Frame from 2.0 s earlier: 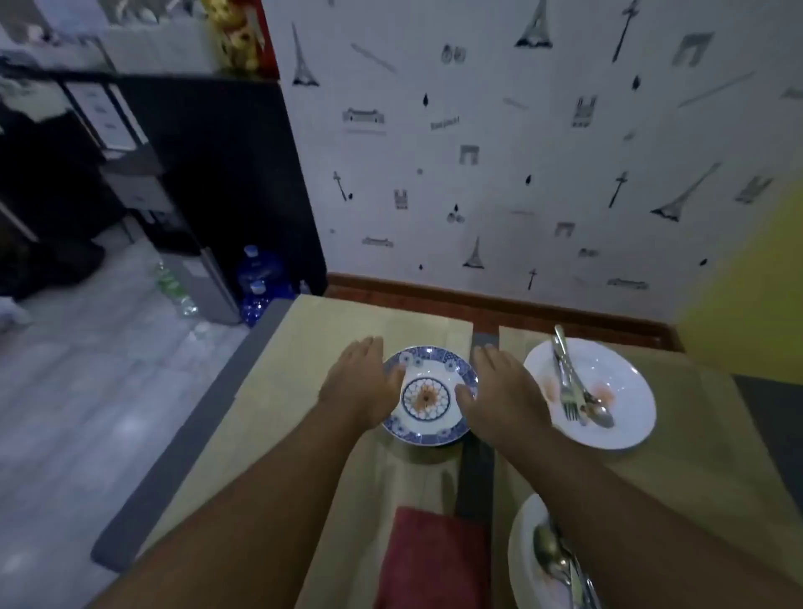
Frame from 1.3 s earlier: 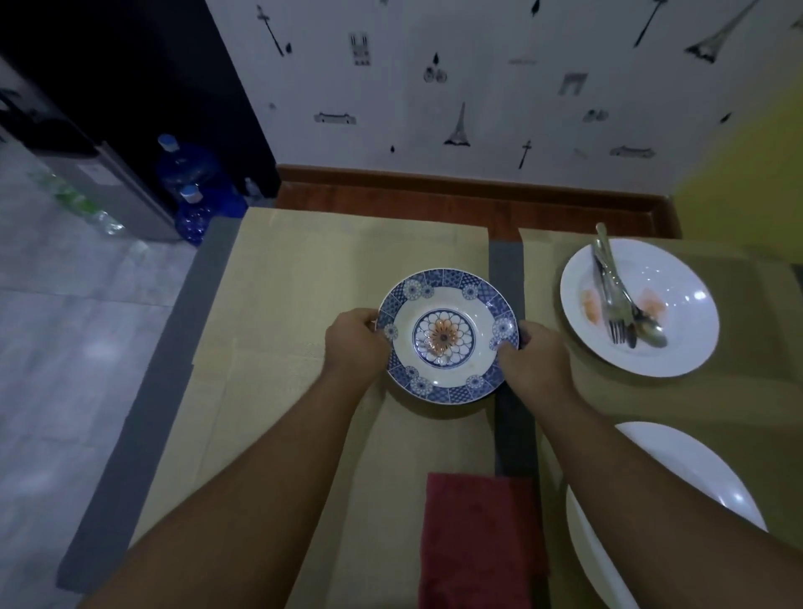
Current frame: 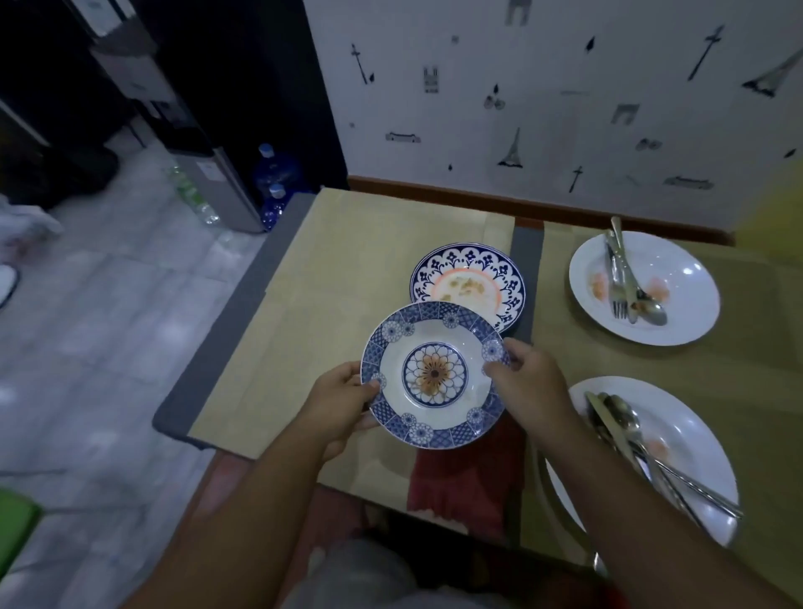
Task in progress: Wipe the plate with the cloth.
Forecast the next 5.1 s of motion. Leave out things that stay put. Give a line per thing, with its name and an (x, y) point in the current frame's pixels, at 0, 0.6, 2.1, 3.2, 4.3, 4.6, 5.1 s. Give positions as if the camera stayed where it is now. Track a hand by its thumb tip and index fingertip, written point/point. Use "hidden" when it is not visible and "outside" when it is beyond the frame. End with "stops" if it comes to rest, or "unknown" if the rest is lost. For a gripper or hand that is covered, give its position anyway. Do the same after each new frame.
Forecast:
blue floral-patterned plate: (434, 374) (386, 383) (409, 382) (407, 369) (385, 359) (389, 360) (399, 331)
red cloth: (467, 477) (467, 477) (415, 377) (434, 378) (377, 402) (398, 405) (402, 373)
left hand: (379, 383)/(383, 370) (334, 392)/(342, 381) (358, 388)/(368, 378) (355, 374)/(366, 363) (327, 362)/(338, 341) (332, 354)/(348, 335) (349, 373)/(376, 358)
right hand: (490, 366)/(485, 364) (440, 484)/(467, 436) (431, 392)/(417, 378) (442, 390)/(427, 382) (381, 407)/(371, 373) (410, 419)/(390, 389) (407, 387)/(399, 361)

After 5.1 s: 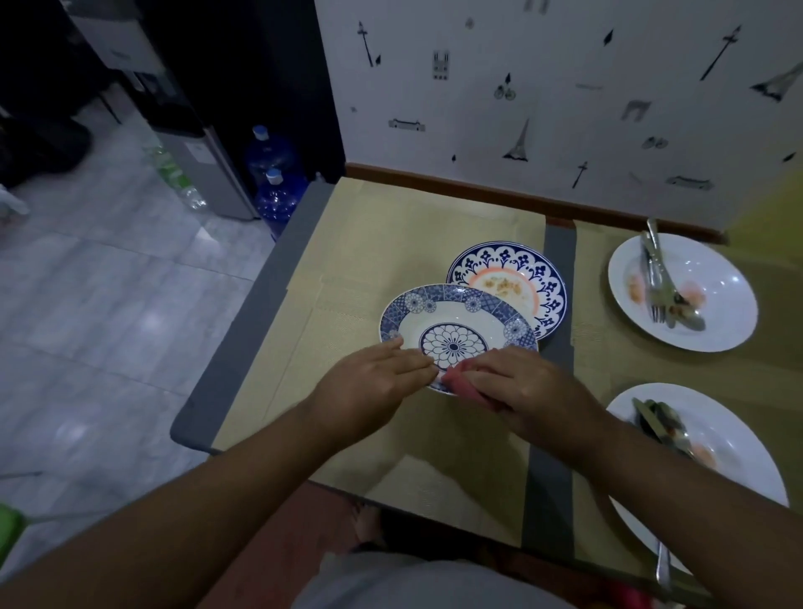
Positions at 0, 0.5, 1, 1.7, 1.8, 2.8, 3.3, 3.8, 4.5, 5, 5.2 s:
blue floral-patterned plate: (455, 339) (435, 336) (447, 345) (424, 339) (424, 337) (413, 352) (385, 380) (370, 377) (350, 366) stops
red cloth: (462, 384) (471, 321) (450, 342) (435, 370) (418, 364) (475, 353) (430, 391) (399, 381) (401, 352) (509, 298) (509, 297)
left hand: (400, 384)/(432, 368) (413, 365)/(425, 350) (405, 351)/(424, 347) (367, 349)/(386, 342) (369, 347)/(388, 340) (388, 391)/(415, 380) (376, 431)/(385, 423) (347, 440)/(355, 421) (374, 381)/(376, 357) (459, 294)/(446, 288) (459, 300)/(463, 296)
right hand: (471, 400)/(460, 372) (496, 333)/(484, 306) (449, 371)/(446, 337) (450, 377)/(438, 362) (431, 366)/(420, 355) (495, 361)/(482, 332) (446, 398)/(434, 380) (413, 388)/(403, 372) (413, 357)/(403, 343) (516, 299)/(511, 288) (516, 296)/(513, 284)

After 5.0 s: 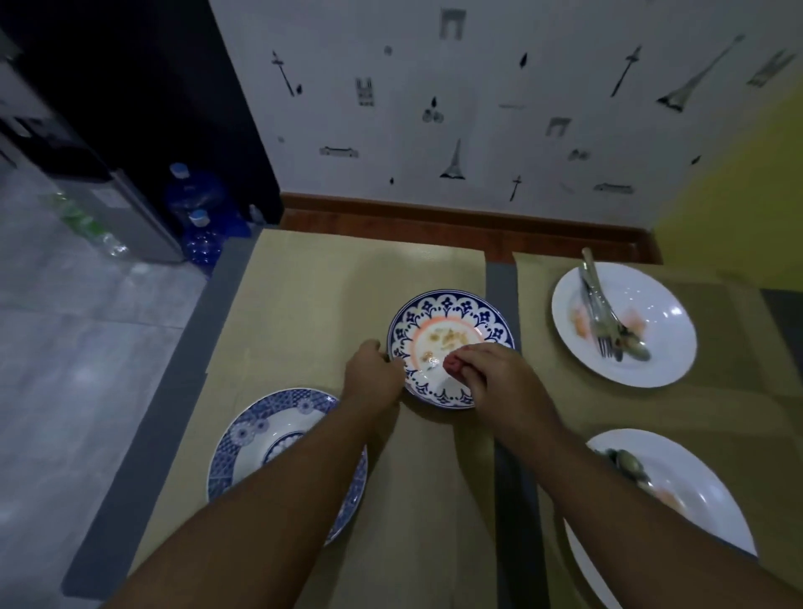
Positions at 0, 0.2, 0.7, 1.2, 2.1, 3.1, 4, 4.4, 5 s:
white bowl with navy ornamental rim: (449, 348) (450, 349) (473, 375) (464, 401) (484, 436) (475, 413) (480, 405) (390, 336) (332, 297)
red cloth: (453, 364) (453, 361) (445, 422) (449, 425) (414, 423) (481, 440) (494, 413) (407, 357) (343, 309)
left hand: (400, 360)/(387, 351) (402, 366)/(406, 359) (411, 385)/(425, 355) (394, 419)/(412, 377) (408, 449)/(427, 397) (408, 444)/(410, 390) (421, 436)/(416, 390) (325, 350)/(334, 333) (281, 307)/(288, 292)
right hand: (460, 366)/(453, 352) (460, 360)/(456, 345) (457, 444)/(434, 406) (451, 449)/(438, 418) (427, 429)/(414, 407) (496, 453)/(477, 435) (513, 422)/(494, 402) (425, 367)/(410, 347) (354, 310)/(340, 304)

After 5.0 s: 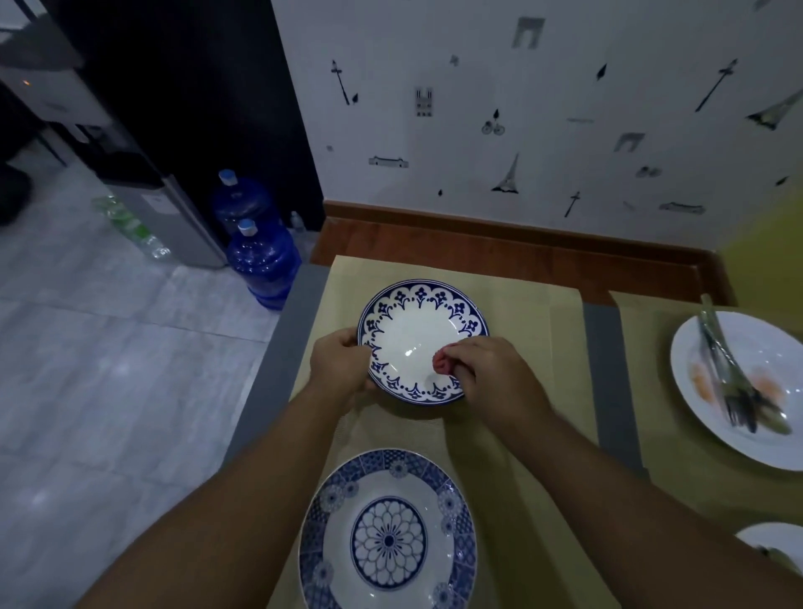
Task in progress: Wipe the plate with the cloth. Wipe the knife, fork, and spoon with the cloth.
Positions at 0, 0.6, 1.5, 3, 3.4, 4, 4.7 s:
red cloth: (443, 362) (440, 358) (667, 583) outside outside outside (694, 507)
left hand: (372, 354)/(377, 335) (356, 342)/(338, 327) (632, 564)/(622, 505) outside outside outside outside
right hand: (456, 363)/(440, 356) (450, 361)/(436, 354) (694, 606)/(667, 572) outside outside outside (714, 524)/(693, 509)

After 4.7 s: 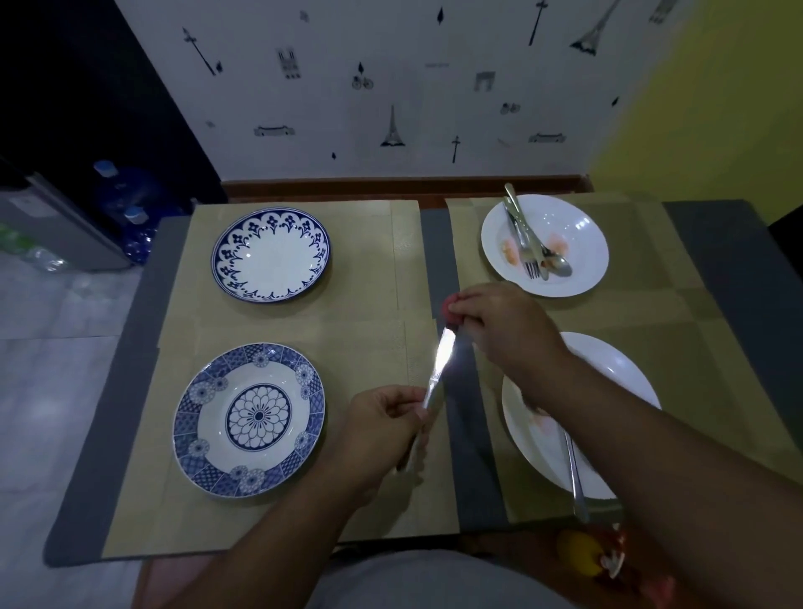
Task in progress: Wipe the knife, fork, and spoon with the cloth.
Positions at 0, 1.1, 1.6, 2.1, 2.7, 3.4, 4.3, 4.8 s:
red cloth: (450, 311) (424, 352) (422, 317) (413, 352) (396, 395) (413, 405) (618, 412) (622, 411)
steel table knife: (430, 390) (420, 381) (410, 383) (379, 407) (355, 419) stops
left hand: (424, 409)/(432, 398) (417, 401)/(428, 391) (408, 401)/(416, 390) (380, 429)/(384, 421) (361, 449)/(360, 436) (372, 455)/(377, 409) (594, 450)/(586, 453) (583, 416)/(578, 411)
right hand: (463, 319)/(451, 313) (441, 392)/(418, 374) (442, 340)/(420, 327) (432, 371)/(412, 352) (419, 412)/(393, 398) (434, 418)/(411, 409) (624, 430)/(613, 412) (633, 430)/(618, 413)

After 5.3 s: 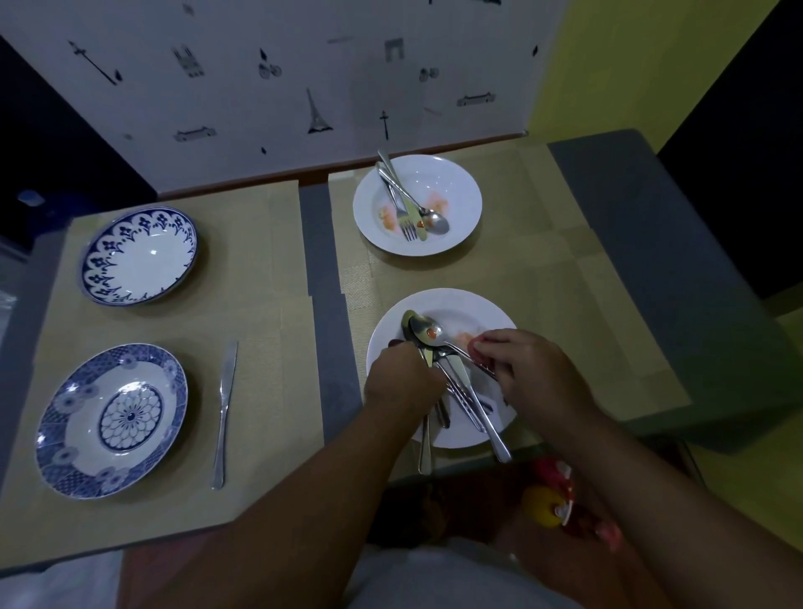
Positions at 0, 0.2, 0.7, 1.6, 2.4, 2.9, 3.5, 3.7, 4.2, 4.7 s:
red cloth: (477, 349) (473, 350) (425, 340) (357, 328) (329, 335) (331, 311) (339, 316) (334, 319) (317, 333) (312, 343)
steel spoon: (422, 396) (414, 414) (375, 374) (271, 364) (219, 356) (194, 356) (213, 351) (207, 351) (215, 375) (206, 393)
left hand: (435, 367)/(425, 367) (429, 367)/(419, 367) (388, 375)/(393, 395) (351, 369)/(361, 379) (311, 354)/(328, 360) (295, 354)/(310, 350) (308, 357)/(321, 368) (305, 355)/(317, 376) (313, 370)/(321, 371) (308, 390)/(311, 386)
right hand: (497, 362)/(475, 347) (489, 360)/(471, 346) (446, 349)/(422, 328) (372, 332)/(352, 326) (348, 351)/(326, 330) (359, 324)/(335, 305) (357, 332)/(336, 307) (353, 335)/(333, 311) (340, 348)/(315, 325) (336, 358)/(307, 349)

